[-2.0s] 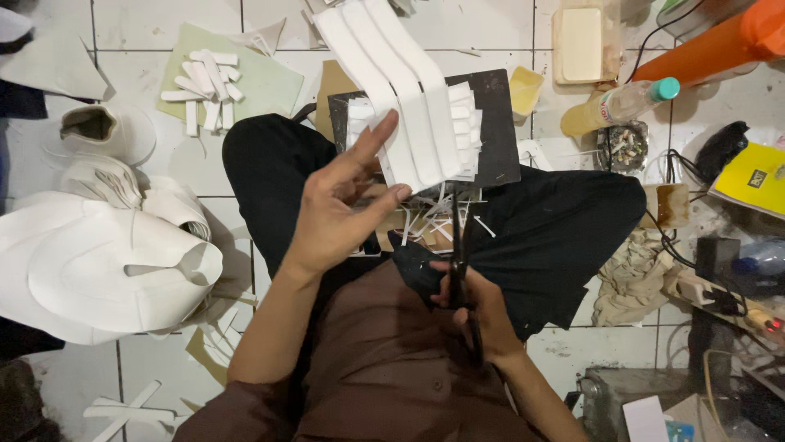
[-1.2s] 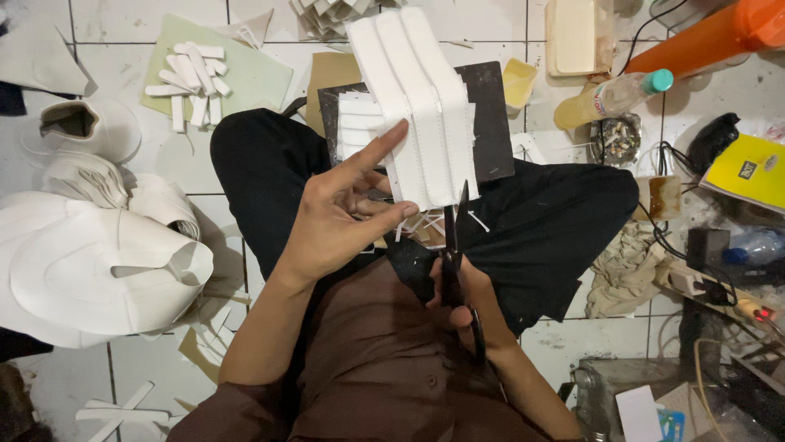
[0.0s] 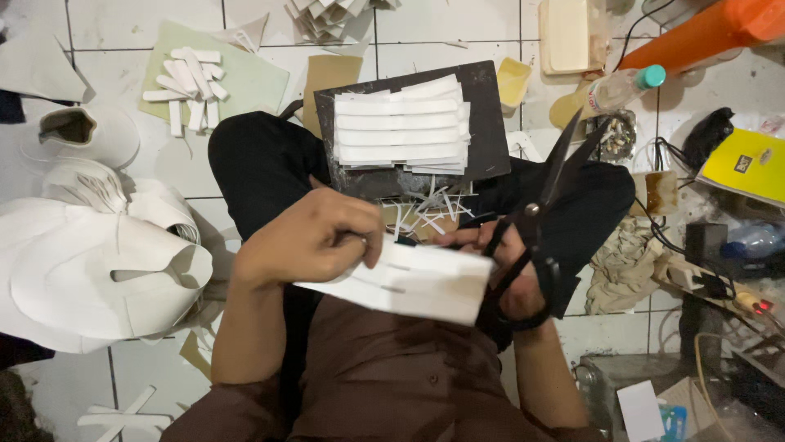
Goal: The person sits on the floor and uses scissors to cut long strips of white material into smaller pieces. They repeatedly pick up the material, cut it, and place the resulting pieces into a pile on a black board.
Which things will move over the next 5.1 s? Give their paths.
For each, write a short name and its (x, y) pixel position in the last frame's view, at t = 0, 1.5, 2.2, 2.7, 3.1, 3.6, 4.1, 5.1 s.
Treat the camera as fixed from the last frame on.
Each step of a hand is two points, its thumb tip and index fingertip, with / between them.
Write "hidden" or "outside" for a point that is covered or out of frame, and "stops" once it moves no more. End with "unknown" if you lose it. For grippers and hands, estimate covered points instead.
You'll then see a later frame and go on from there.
large black scissors: (531, 215) (445, 249) (451, 249) (451, 250) (449, 252) (451, 253) (447, 258) (453, 250)
white sheet of stitched strips: (405, 277) (439, 112) (441, 109) (447, 117) (448, 131) (450, 128) (447, 130) (458, 134)
left hand: (355, 250)/(372, 274) (432, 210)/(429, 154) (437, 213)/(430, 154) (435, 211)/(424, 138) (434, 208)/(427, 146) (437, 223)/(431, 153) (431, 219)/(422, 140) (434, 219)/(426, 154)
right hand: (516, 293)/(478, 249) (448, 310)/(424, 272) (471, 322)/(435, 286) (469, 327)/(444, 305) (471, 328)/(439, 298) (470, 326)/(443, 304) (466, 330)/(445, 315) (467, 327)/(438, 308)

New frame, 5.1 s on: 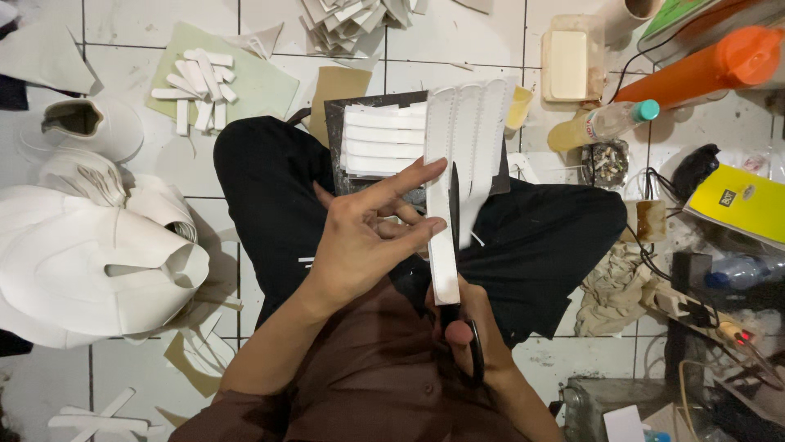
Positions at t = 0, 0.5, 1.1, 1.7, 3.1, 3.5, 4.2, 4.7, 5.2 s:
white sheet of stitched strips: (469, 153) (476, 171) (479, 186) (496, 204) (479, 162) (508, 227) (489, 243) (456, 211) (491, 190)
narrow white strip: (443, 252) (437, 256) (444, 255) (452, 265) (450, 210) (441, 229) (424, 236) (414, 226) (412, 175)
left hand: (440, 232)/(437, 170) (435, 224)/(432, 173) (445, 237)/(433, 183) (455, 236)/(452, 182) (455, 217)/(448, 224) (462, 232)/(458, 241) (452, 245)/(448, 248) (440, 245)/(426, 240) (441, 201)/(419, 169)
right hand: (468, 339)/(437, 320) (468, 330)/(416, 245) (464, 331)/(423, 302) (481, 340)/(435, 308) (484, 346)/(445, 312) (454, 285)/(432, 279) (499, 355)/(454, 325) (502, 355)/(461, 337) (477, 335)/(438, 313)

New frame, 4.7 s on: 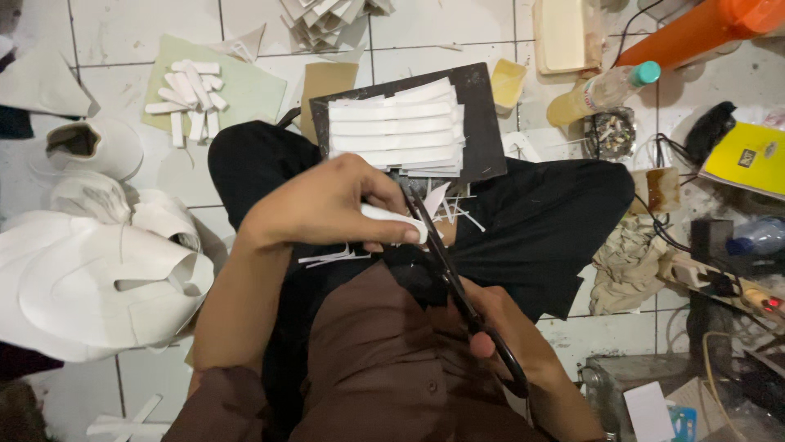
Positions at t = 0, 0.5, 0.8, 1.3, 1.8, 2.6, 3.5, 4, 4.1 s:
large black scissors: (445, 265) (439, 243) (440, 245) (445, 257) (443, 264) (442, 274) stops
white sheet of stitched strips: (434, 203) (467, 178) hidden hidden hidden hidden hidden hidden hidden
narrow white strip: (392, 221) (385, 170) (375, 164) (372, 158) (389, 149) (396, 141) (405, 182) (409, 196) (404, 199)
left hand: (420, 239)/(408, 234) (417, 193)/(392, 163) (426, 204)/(398, 162) (433, 226)/(406, 168) (428, 236)/(424, 161) (420, 237)/(417, 156) (422, 234)/(408, 146) (414, 228)/(394, 138) (400, 210)/(389, 143)
right hand: (488, 347)/(455, 328) (459, 328)/(429, 306) (444, 321)/(422, 292) (474, 330)/(427, 300) (446, 333)/(425, 308) (483, 364)/(427, 323) (461, 360)/(439, 339) (472, 360)/(433, 329) (466, 356)/(423, 318)

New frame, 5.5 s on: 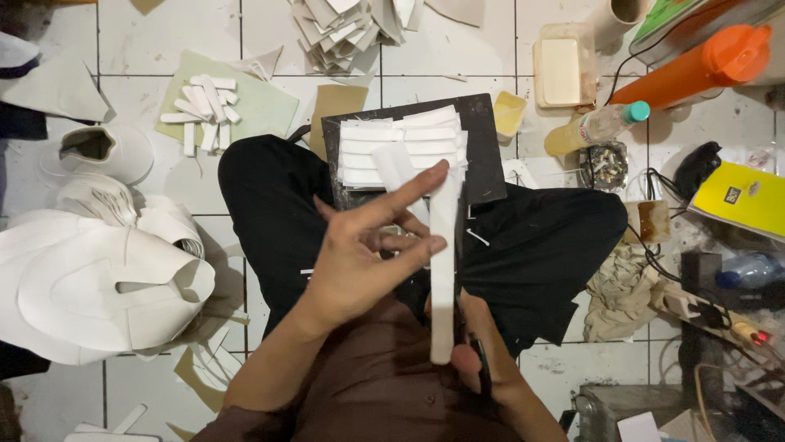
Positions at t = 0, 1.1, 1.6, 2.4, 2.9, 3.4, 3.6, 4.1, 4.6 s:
large black scissors: (460, 295) (451, 283) (455, 274) (457, 271) (453, 283) (454, 283) (452, 285) (477, 225) (510, 215)
narrow white strip: (443, 264) (429, 276) (415, 284) (420, 244) (418, 251) (413, 251) (405, 246) (429, 261) (378, 253)
left hand: (441, 251)/(435, 177) (446, 235)/(430, 247) (449, 246)/(436, 261) (448, 245)/(442, 258) (445, 261)/(445, 265) (439, 267)/(434, 269) (429, 269)/(408, 267) (422, 270)/(427, 259) (382, 238)/(391, 238)
right hand: (472, 365)/(432, 329) (470, 358)/(426, 322) (468, 338)/(423, 319) (487, 352)/(440, 319) (463, 328)/(425, 308) (501, 366)/(438, 318) (497, 361)/(434, 327) (436, 279)/(465, 256) (417, 276)/(453, 257)

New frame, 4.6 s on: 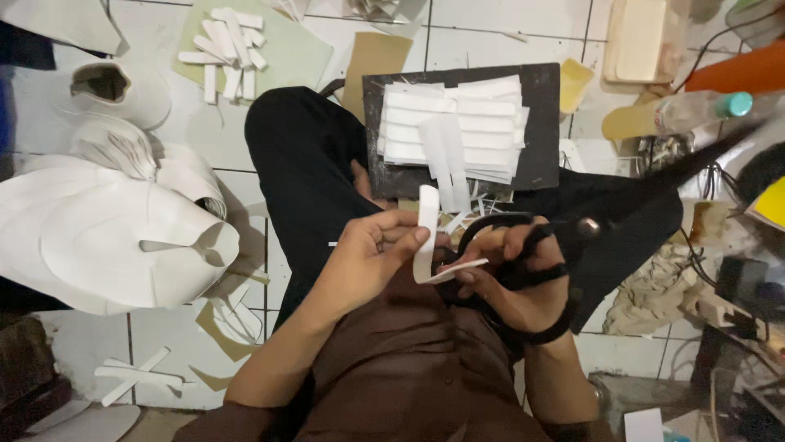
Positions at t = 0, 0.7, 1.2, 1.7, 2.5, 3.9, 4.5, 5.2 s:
large black scissors: (586, 227) (567, 225) (546, 208) (487, 209) (494, 192) (541, 193) (480, 174) (444, 196)
narrow white strip: (426, 252) (447, 272) (441, 269) (413, 245) (431, 229) (455, 221) (396, 199) (309, 205)
folded white strip: hidden hidden hidden hidden (219, 70) (324, 135) (385, 193) (304, 201)
left hand: (434, 238)/(442, 235) (446, 268)/(452, 257) (441, 265)/(446, 256) (406, 246)/(401, 243) (239, 62)/(230, 67) (341, 175)/(328, 170) (369, 199)/(387, 187) (318, 215)/(327, 206)
right hand: (466, 280)/(509, 264) (463, 276)/(507, 262) (456, 265)/(496, 255) (418, 272)/(452, 255) (441, 246)/(468, 239) (466, 243)/(494, 241) (415, 219)/(448, 216) (408, 236)/(436, 221)

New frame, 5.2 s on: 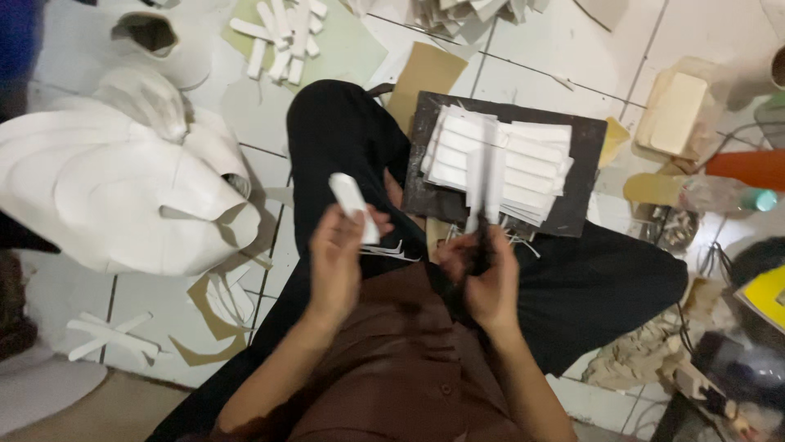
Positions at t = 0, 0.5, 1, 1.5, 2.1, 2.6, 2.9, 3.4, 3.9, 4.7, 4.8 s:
large black scissors: (483, 227) (528, 236) (521, 239) (497, 251) (486, 251) (471, 254) (456, 246) (449, 236) (462, 236) (465, 240) (467, 242)
narrow white strip: (355, 209) (252, 264) (191, 208) (227, 221) (265, 235) hidden hidden hidden (179, 397) (135, 385) (135, 385)
folded white strip: (351, 204) (247, 260) (187, 205) (225, 218) (265, 231) hidden hidden hidden (175, 397) (130, 384) (130, 384)
stack of white shoe uppers: (129, 190) (129, 190) (72, 171) (85, 191) stops
bunch of crossed white strips: (113, 335) (113, 335) (113, 335) (113, 335) (113, 335) (113, 335) (92, 338) (84, 259) (79, 265) (75, 262) (91, 269)
tan cutout scrap with white offcuts: (221, 300) (221, 300) (221, 300) (221, 300) (275, 212) (267, 224) stops
left hand: (363, 222)/(371, 213) (253, 271)/(262, 265) (175, 199)/(175, 197) (196, 228)/(195, 219) (273, 240)/(266, 235) (165, 265)/(153, 267) (115, 333)/(106, 342) (71, 295)/(73, 299) (140, 390)/(123, 398) (95, 260)/(76, 283) (117, 280)/(100, 284)
right hand: (440, 258)/(469, 249) (490, 242)/(510, 248) (485, 261)/(502, 265) (471, 265)/(487, 275) (464, 270)/(478, 278) (449, 278)/(465, 285) (440, 272)/(456, 280) (432, 269)/(447, 276) (443, 269)/(459, 278) (447, 275)/(459, 277) (450, 280)/(460, 280)

